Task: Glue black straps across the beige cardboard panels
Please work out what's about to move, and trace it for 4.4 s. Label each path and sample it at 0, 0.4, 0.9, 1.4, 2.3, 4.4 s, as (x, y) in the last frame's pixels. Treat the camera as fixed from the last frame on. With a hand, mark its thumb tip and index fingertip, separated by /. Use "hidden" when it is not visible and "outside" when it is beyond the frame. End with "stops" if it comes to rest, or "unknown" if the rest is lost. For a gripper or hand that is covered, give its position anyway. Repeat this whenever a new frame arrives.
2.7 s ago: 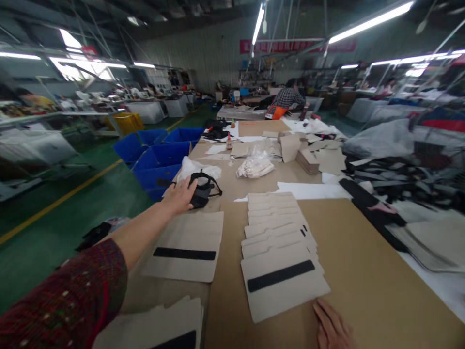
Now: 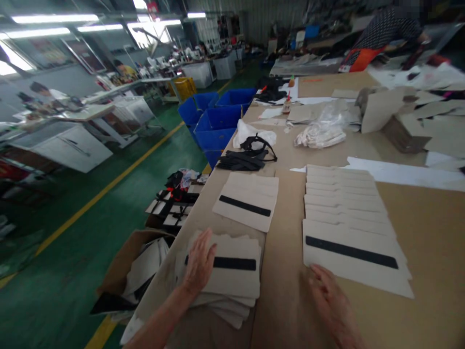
beige cardboard panel with black strap: (225, 264) (224, 266) (221, 272) (235, 219) (236, 214) (236, 214)
beige cardboard panel with black strap: hidden hidden hidden (221, 269) (215, 271) (343, 265)
left hand: (214, 250)/(213, 234) (198, 267)/(188, 251) (196, 272)/(186, 253) (193, 274)/(180, 254) (194, 272)/(176, 254) (182, 305)/(174, 282)
right hand: (313, 282)/(309, 269) (257, 264)/(265, 251) (248, 260)/(252, 258) (260, 207)/(264, 208) (248, 262)/(257, 249) (380, 253)/(387, 246)

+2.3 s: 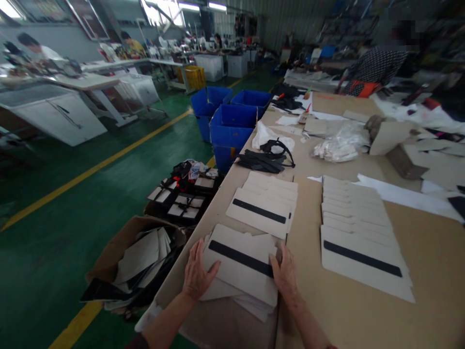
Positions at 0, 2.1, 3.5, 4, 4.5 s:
beige cardboard panel with black strap: (241, 260) (359, 267) (365, 266) hidden hidden
beige cardboard panel with black strap: hidden (230, 296) (273, 292) (354, 275) (351, 274)
left hand: (217, 259)/(202, 240) (206, 289)/(198, 266) (202, 290)/(199, 269) unknown
right hand: (272, 256)/(277, 244) (389, 260)/(393, 254) (314, 285)/(311, 277) (394, 273)/(391, 264) (377, 272)/(382, 263)

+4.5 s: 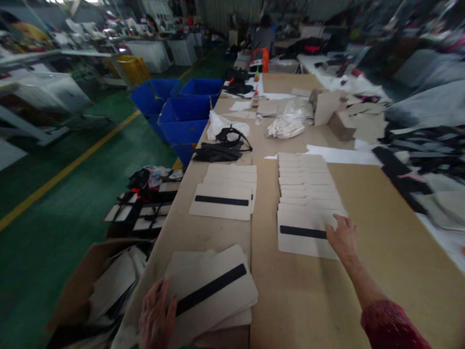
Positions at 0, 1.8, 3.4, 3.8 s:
beige cardboard panel with black strap: (211, 289) (310, 244) hidden hidden
beige cardboard panel with black strap: hidden (206, 291) (315, 255) (317, 257)
right hand: (323, 225)/(327, 217) (332, 235)/(334, 229) (339, 244)/(345, 234) (243, 273)/(242, 260)

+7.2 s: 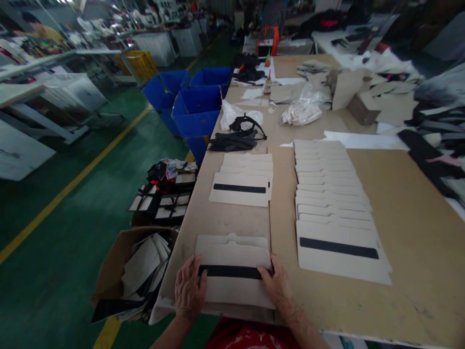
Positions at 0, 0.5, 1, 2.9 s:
beige cardboard panel with black strap: (232, 272) (327, 261) (334, 260) hidden
beige cardboard panel with black strap: hidden (230, 263) (230, 263) (329, 271)
right hand: (260, 265)/(261, 257) (361, 261)/(356, 247) (357, 252)/(362, 241) (358, 257)/(365, 247)

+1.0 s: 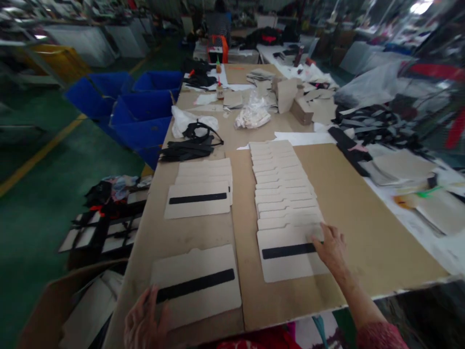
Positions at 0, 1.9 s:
beige cardboard panel with black strap: (196, 285) (291, 262)

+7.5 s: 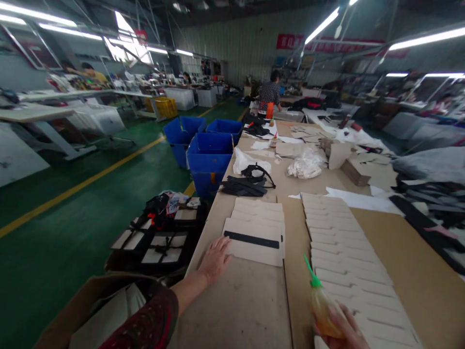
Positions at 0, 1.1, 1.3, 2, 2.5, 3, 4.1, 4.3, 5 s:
glue bottle with green nozzle: (325, 312) (293, 246) (291, 244) (284, 241) (284, 241) (271, 240) (241, 232) (237, 231) (290, 239)
left hand: (229, 255)/(232, 243) (238, 249)/(240, 234) (238, 249)/(240, 235) (239, 250)/(240, 235) (239, 250)/(240, 235) (238, 250)/(241, 235) (239, 253)/(242, 234) (238, 253)/(242, 234) (232, 224)/(237, 216)
right hand: (325, 302)/(324, 297) (290, 241)/(297, 242) (288, 241)/(294, 241) (283, 239)/(286, 237) (285, 242)/(284, 238) (272, 240)/(271, 235) (241, 232)/(240, 228) (238, 230)/(236, 227) (287, 235)/(294, 235)

